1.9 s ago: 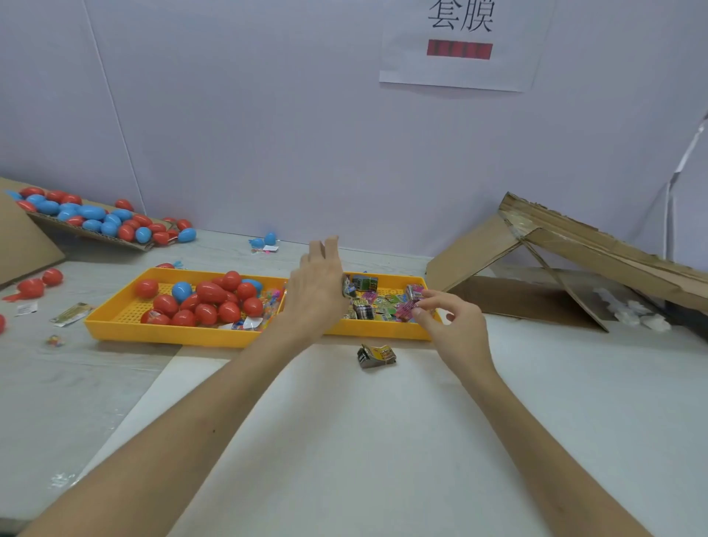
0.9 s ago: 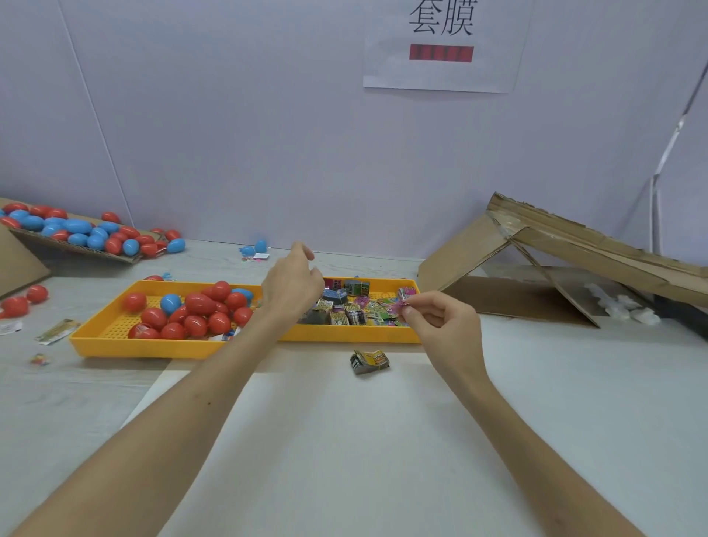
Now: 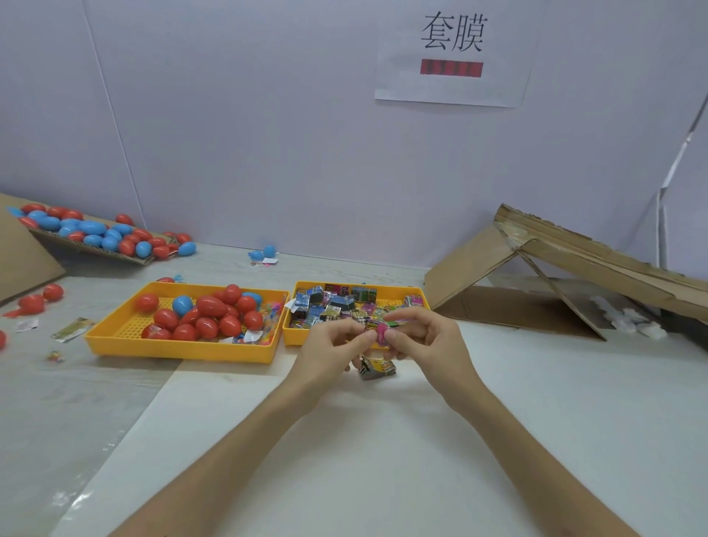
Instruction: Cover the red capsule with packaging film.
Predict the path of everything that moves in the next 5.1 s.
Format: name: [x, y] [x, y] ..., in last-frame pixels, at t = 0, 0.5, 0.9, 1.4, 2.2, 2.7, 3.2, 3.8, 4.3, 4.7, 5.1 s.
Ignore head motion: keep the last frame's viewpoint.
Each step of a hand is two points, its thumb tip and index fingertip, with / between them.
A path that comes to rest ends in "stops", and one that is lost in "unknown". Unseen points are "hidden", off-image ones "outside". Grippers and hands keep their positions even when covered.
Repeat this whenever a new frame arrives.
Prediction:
left hand: [374, 331]/[377, 345] [372, 328]/[373, 347] [376, 333]/[375, 349] [374, 328]/[373, 344] [384, 345]/[389, 348] [374, 336]/[375, 341] [383, 346]/[377, 348] [376, 342]/[378, 347] [374, 339]/[375, 345] [375, 333]/[368, 342] [382, 335]/[375, 336]
right hand: [385, 330]/[384, 318] [368, 353]/[376, 324] [373, 345]/[380, 322] [374, 344]/[382, 340] [389, 336]/[376, 329] [380, 329]/[387, 331] [376, 344]/[382, 334] [381, 345]/[386, 326] [378, 346]/[382, 321] [381, 339]/[385, 318] [390, 336]/[392, 320]

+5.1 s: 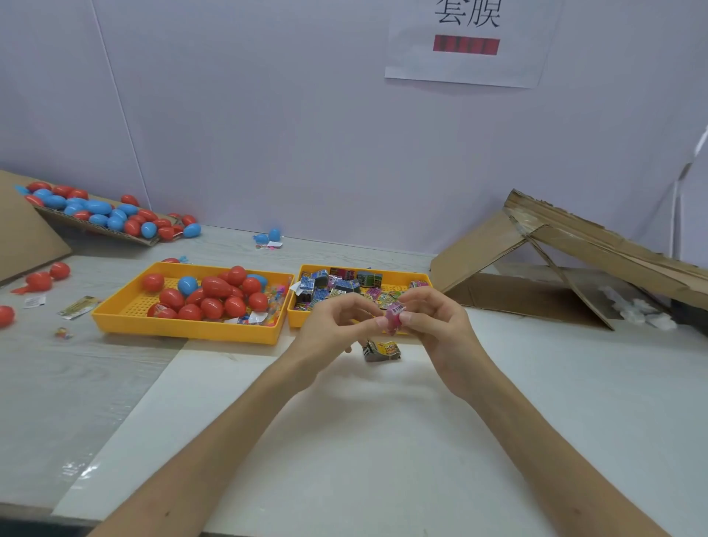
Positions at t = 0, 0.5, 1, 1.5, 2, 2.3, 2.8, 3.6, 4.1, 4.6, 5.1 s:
pink printed film sleeve: [394, 317] [394, 320] [389, 320] [389, 318] [392, 316] [392, 314] [392, 312] [389, 318] [383, 320] [378, 325] [377, 322]
red egg-shaped capsule: [234, 308] [256, 293] [278, 278] [360, 301] [353, 300] [362, 302] [370, 312] [369, 321] [368, 322] [368, 329] [362, 322]
left hand: [388, 318]/[381, 319] [267, 300]/[264, 274] [283, 277]/[283, 259] [355, 299]/[360, 279] [348, 296]/[361, 275] [358, 299]/[369, 282] [369, 312]/[370, 298] [378, 328]/[376, 306] [368, 310]/[369, 303] [370, 322]/[367, 307] [374, 323]/[367, 309]
right hand: [396, 319]/[398, 303] [399, 313]/[396, 301] [403, 329]/[391, 305] [401, 323]/[392, 301] [404, 322]/[394, 299] [404, 321]/[394, 298] [403, 315]/[397, 295] [406, 321]/[394, 301] [402, 324]/[389, 304] [395, 326]/[380, 315] [381, 322]/[387, 308]

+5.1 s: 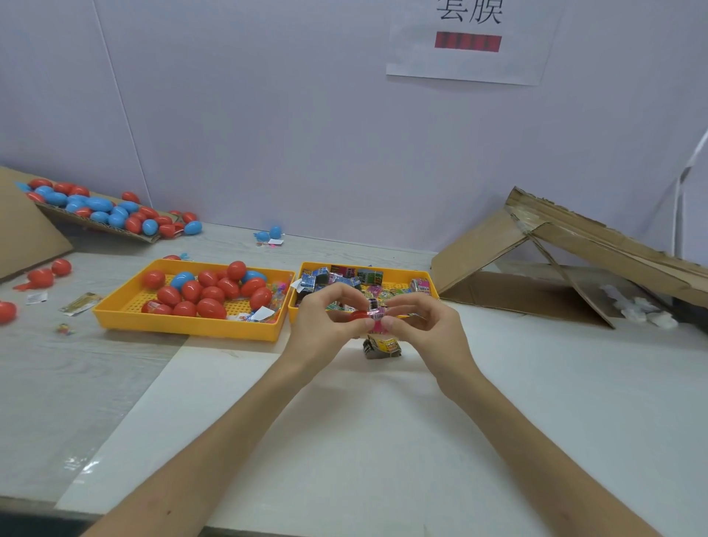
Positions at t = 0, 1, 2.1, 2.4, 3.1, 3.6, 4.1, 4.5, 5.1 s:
pink printed film sleeve: [377, 319] [384, 323] [383, 319] [392, 317] [392, 315] [394, 315] [395, 315] [393, 316] [387, 320]
red egg-shaped capsule: [363, 319] [372, 321] [372, 319] [375, 318] [374, 316] [375, 316] [376, 315] [374, 316] [373, 324]
left hand: [375, 321]/[368, 306] [381, 323]/[378, 314] [383, 323]/[375, 313] [382, 327]/[378, 305] [383, 323]/[377, 304] [382, 322]/[377, 304] [383, 317]/[377, 294] [382, 326]/[376, 300] [381, 330]/[380, 308]
right hand: [382, 319]/[387, 306] [385, 321]/[390, 307] [386, 318]/[391, 309] [392, 314]/[396, 302] [392, 312]/[398, 297] [393, 311]/[399, 296] [397, 309]/[401, 293] [390, 316]/[399, 295] [388, 321]/[391, 309]

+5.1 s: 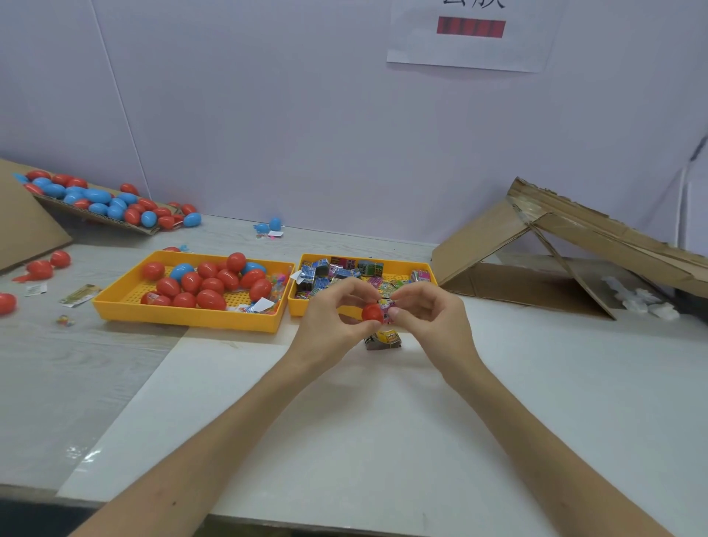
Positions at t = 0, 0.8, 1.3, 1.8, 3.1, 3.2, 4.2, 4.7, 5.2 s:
red egg-shaped capsule: [373, 314] [374, 311] [380, 313] [384, 309] stops
left hand: [381, 321]/[380, 298] [371, 310]/[369, 294] [374, 310]/[372, 297] [374, 301]/[382, 298] [381, 307]/[389, 280] [380, 303]/[387, 279] [384, 306]/[392, 286] [384, 310]/[389, 290] [383, 305]/[386, 289]
right hand: [388, 312]/[392, 300] [373, 323]/[383, 293] [370, 326]/[379, 304] [375, 325]/[379, 300] [399, 289]/[385, 293] [397, 290]/[383, 293] [401, 291]/[381, 299] [391, 300]/[381, 300] [393, 297]/[386, 292]

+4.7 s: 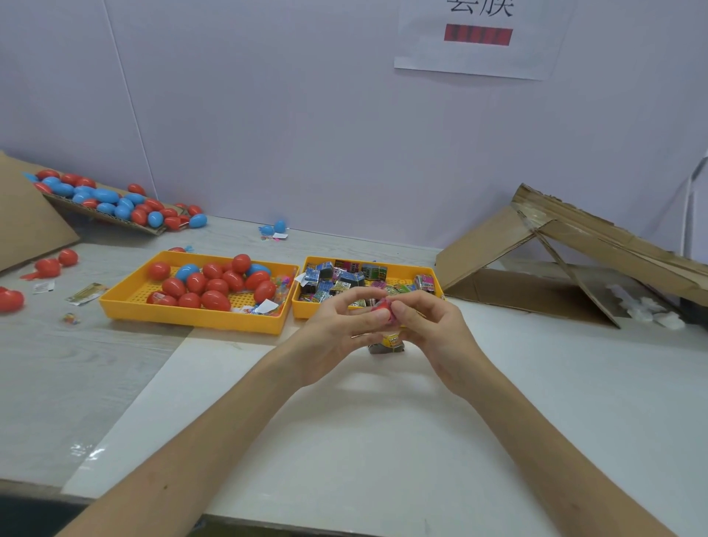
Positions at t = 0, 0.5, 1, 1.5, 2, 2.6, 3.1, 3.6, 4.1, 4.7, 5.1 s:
left hand: [388, 314]/[393, 295] [387, 309]/[390, 293] [381, 305]/[389, 291] [383, 301]/[393, 292] [383, 301]/[390, 297] [380, 295]/[382, 306] [388, 302]/[398, 284] [393, 308]/[397, 290] [393, 315]/[402, 291] [392, 311]/[400, 287] [389, 307]/[397, 283]
right hand: [395, 304]/[385, 304] [397, 302]/[390, 296] [395, 301]/[387, 298] [397, 301]/[391, 298] [399, 303]/[394, 303] [398, 302]/[391, 289] [401, 297]/[390, 287] [404, 296]/[390, 302] [405, 297]/[401, 310] [406, 295]/[396, 303] [409, 292]/[392, 290]

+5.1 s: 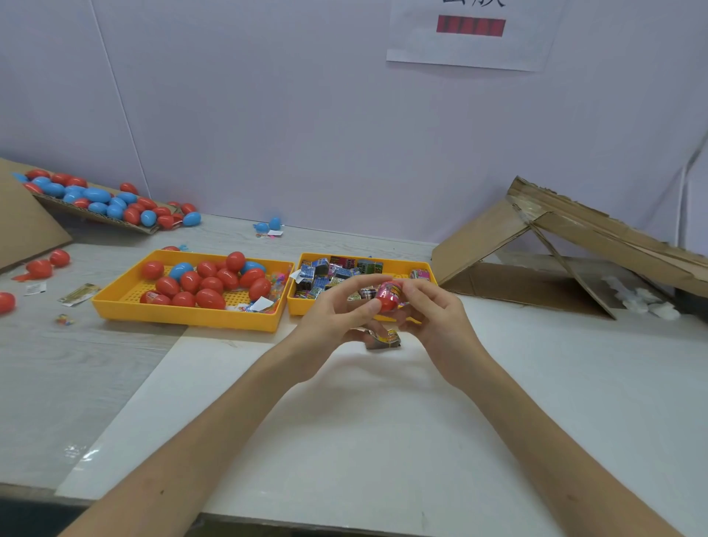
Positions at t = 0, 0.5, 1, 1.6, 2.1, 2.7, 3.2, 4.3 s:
left hand: [384, 302]/[392, 278] [381, 299]/[390, 274] [384, 304]/[391, 272] [383, 300]/[393, 275] [383, 301]/[395, 277] [380, 295]/[399, 289] [379, 295]/[398, 289] [381, 300]/[391, 299]
right hand: [404, 286]/[387, 285] [398, 290]/[388, 290] [398, 289]/[387, 282] [400, 293]/[393, 297] [402, 293]/[397, 300] [399, 294]/[408, 307] [400, 291]/[398, 299] [387, 309]/[394, 300]

